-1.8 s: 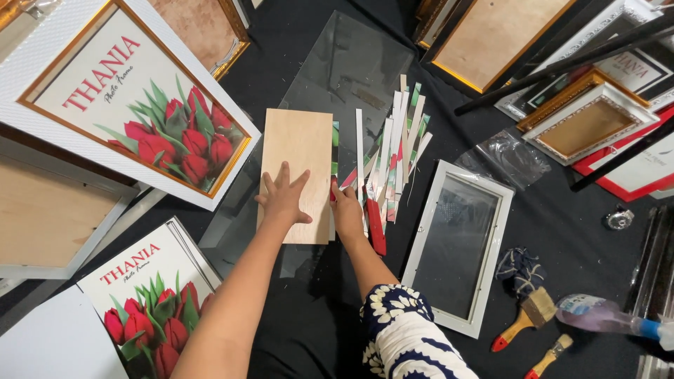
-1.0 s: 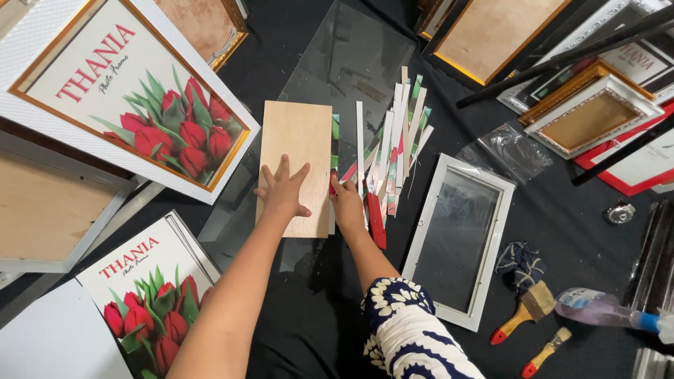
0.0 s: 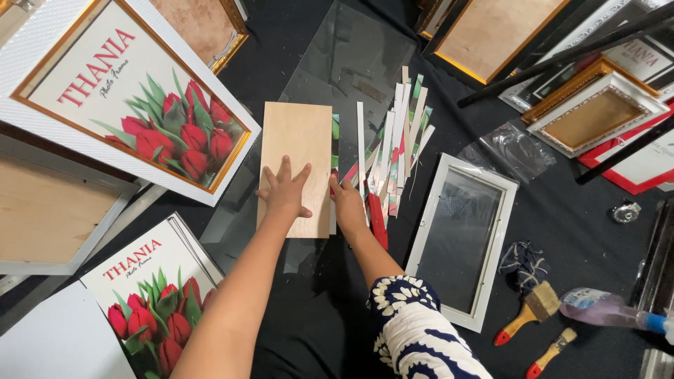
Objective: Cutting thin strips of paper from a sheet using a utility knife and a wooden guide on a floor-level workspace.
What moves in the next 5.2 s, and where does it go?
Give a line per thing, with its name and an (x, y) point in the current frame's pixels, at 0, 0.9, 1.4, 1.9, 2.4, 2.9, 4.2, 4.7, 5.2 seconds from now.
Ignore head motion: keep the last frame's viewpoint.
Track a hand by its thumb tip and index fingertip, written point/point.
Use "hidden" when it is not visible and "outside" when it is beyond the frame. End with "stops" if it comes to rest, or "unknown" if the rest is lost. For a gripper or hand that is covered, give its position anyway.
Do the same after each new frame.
red utility knife: (377, 220) (363, 152) (333, 124) (330, 170) (344, 176) (334, 124) (332, 124) (330, 216) (339, 135)
left hand: (307, 215)/(306, 166) (295, 218)/(302, 167) (296, 220)/(302, 169) (295, 221)/(304, 167) (294, 220)/(305, 167) (298, 221)/(303, 168) (297, 215)/(304, 168) (295, 211)/(304, 168) (298, 216)/(305, 170)
right hand: (329, 194)/(329, 174) (358, 157)/(356, 157) (329, 130)/(335, 139) (329, 180)/(332, 185) (338, 186)/(343, 193) (330, 131)/(337, 139) (329, 132)/(335, 140) (330, 233)/(333, 234) (334, 141)/(342, 150)

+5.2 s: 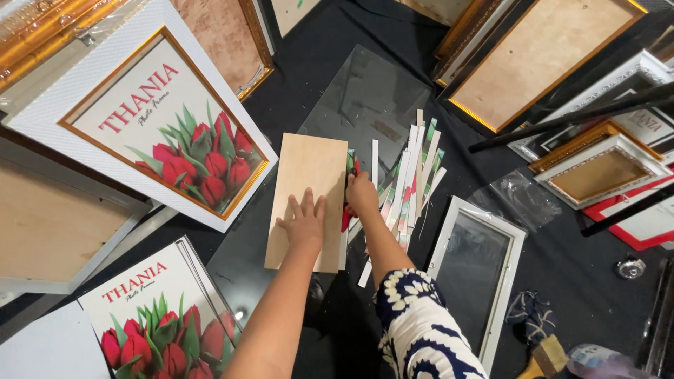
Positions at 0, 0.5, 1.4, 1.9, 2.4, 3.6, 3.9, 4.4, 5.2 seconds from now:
red utility knife: (356, 171) (350, 180) (370, 182) (355, 163) (348, 183) (351, 177) (347, 236) (357, 159) (348, 238)
right hand: (350, 176)/(356, 184) (347, 188)/(349, 193) (350, 201)/(370, 191) (354, 171)/(356, 174) (347, 197)/(348, 196) (348, 186)/(352, 190) (346, 251)/(346, 251) (357, 166)/(359, 174) (344, 250)/(349, 253)

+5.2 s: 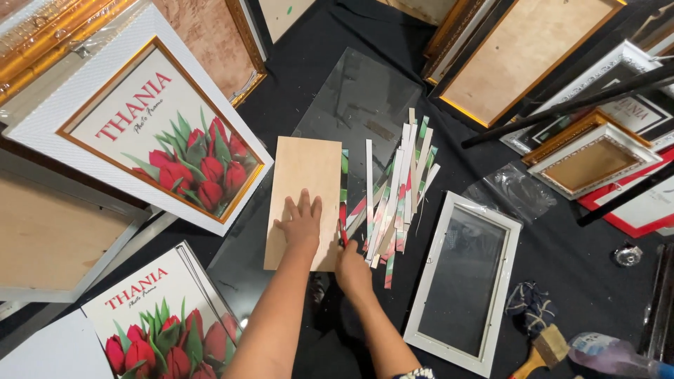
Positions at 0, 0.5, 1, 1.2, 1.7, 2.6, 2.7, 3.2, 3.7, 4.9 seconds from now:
red utility knife: (344, 238) (347, 158) (345, 208) (349, 233) (359, 174) (346, 170) (345, 182) (353, 174) (346, 174) (361, 176)
right hand: (341, 249)/(346, 252) (343, 164)/(347, 173) (340, 216)/(343, 222) (345, 243)/(352, 248) (350, 191)/(361, 184) (345, 180)/(346, 182) (343, 195)/(344, 195) (349, 183)/(353, 188) (346, 183)/(348, 186) (354, 187)/(359, 189)

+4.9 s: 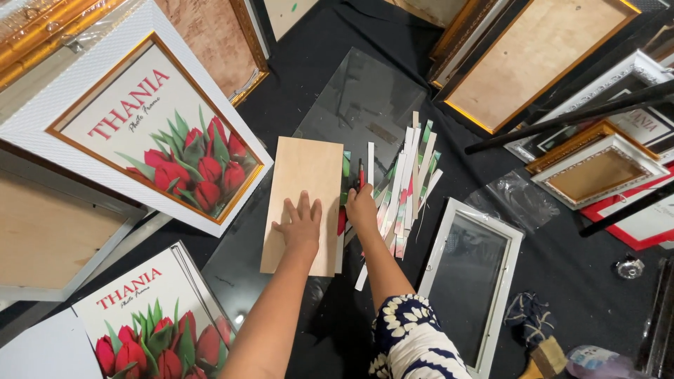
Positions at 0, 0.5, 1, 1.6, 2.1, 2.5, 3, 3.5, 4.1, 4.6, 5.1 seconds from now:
red utility knife: (362, 179) (346, 165) (355, 234) (363, 196) (361, 189) (354, 199) (342, 205) (339, 276) (342, 208) (340, 279) (341, 210)
light wooden guide board: (304, 205) (304, 205) (304, 205) (306, 198) (306, 188) stops
tulip-printed paper strip: (342, 212) (342, 212) (342, 212) (345, 204) (346, 197) stops
left hand: (300, 248)/(316, 204) (305, 249)/(315, 202) (304, 248)/(316, 203) (305, 245)/(317, 195) (308, 231)/(318, 197) (305, 243)/(320, 211) (306, 247)/(321, 210) (309, 237)/(320, 209) (301, 242)/(320, 214) (309, 237)/(320, 212) (300, 242)/(318, 215)
right hand: (354, 190)/(360, 192) (344, 175)/(348, 179) (346, 246)/(354, 246) (344, 216)/(366, 205) (343, 207)/(365, 201) (351, 212)/(357, 210) (341, 223)/(340, 222) (335, 292)/(342, 295) (340, 229)/(343, 227) (335, 295)/(342, 298) (338, 230)/(341, 234)

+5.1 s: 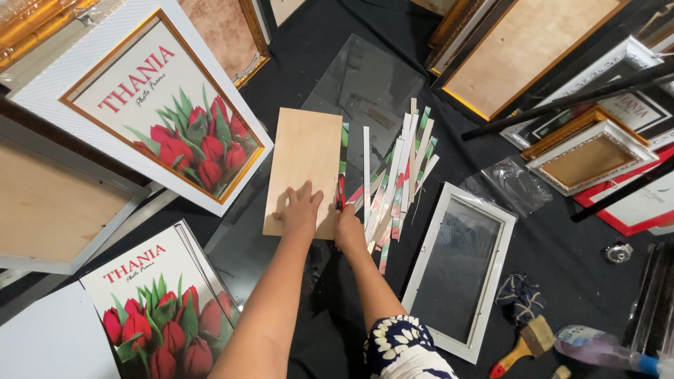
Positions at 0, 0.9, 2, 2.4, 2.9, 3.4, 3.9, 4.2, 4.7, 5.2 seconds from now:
red utility knife: (341, 194) (344, 198) (362, 182) (359, 184) (342, 189) (341, 263) (359, 185) (347, 193) (338, 240) (344, 222)
right hand: (339, 212)/(341, 218) (341, 211)/(344, 217) (343, 197)/(361, 193) (353, 199)/(362, 194) (340, 207)/(343, 207) (335, 279)/(344, 280) (345, 204)/(359, 198) (344, 205)/(348, 209) (336, 259)/(336, 259) (340, 235)/(344, 239)

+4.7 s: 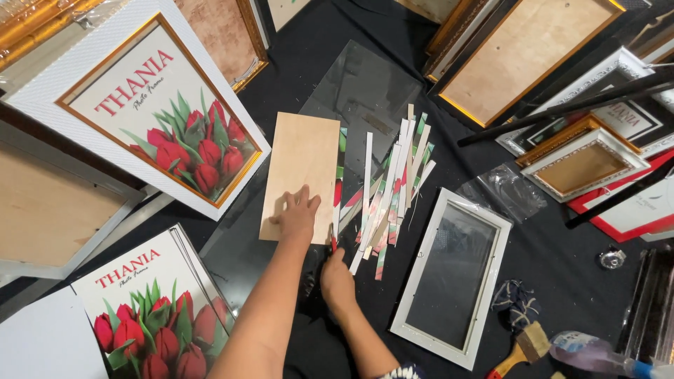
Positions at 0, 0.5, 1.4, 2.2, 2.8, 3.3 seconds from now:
red utility knife: (334, 243) (340, 225) (336, 241) (352, 203) (337, 224) (340, 256)
tulip-printed paper strip: (339, 184) (339, 184) (339, 184) (355, 188) (383, 213) (383, 213)
right hand: (332, 263)/(332, 262) (336, 239)/(340, 242) (335, 256)/(338, 258) (346, 224)/(353, 218) (335, 241)/(336, 241) (336, 272)/(343, 271)

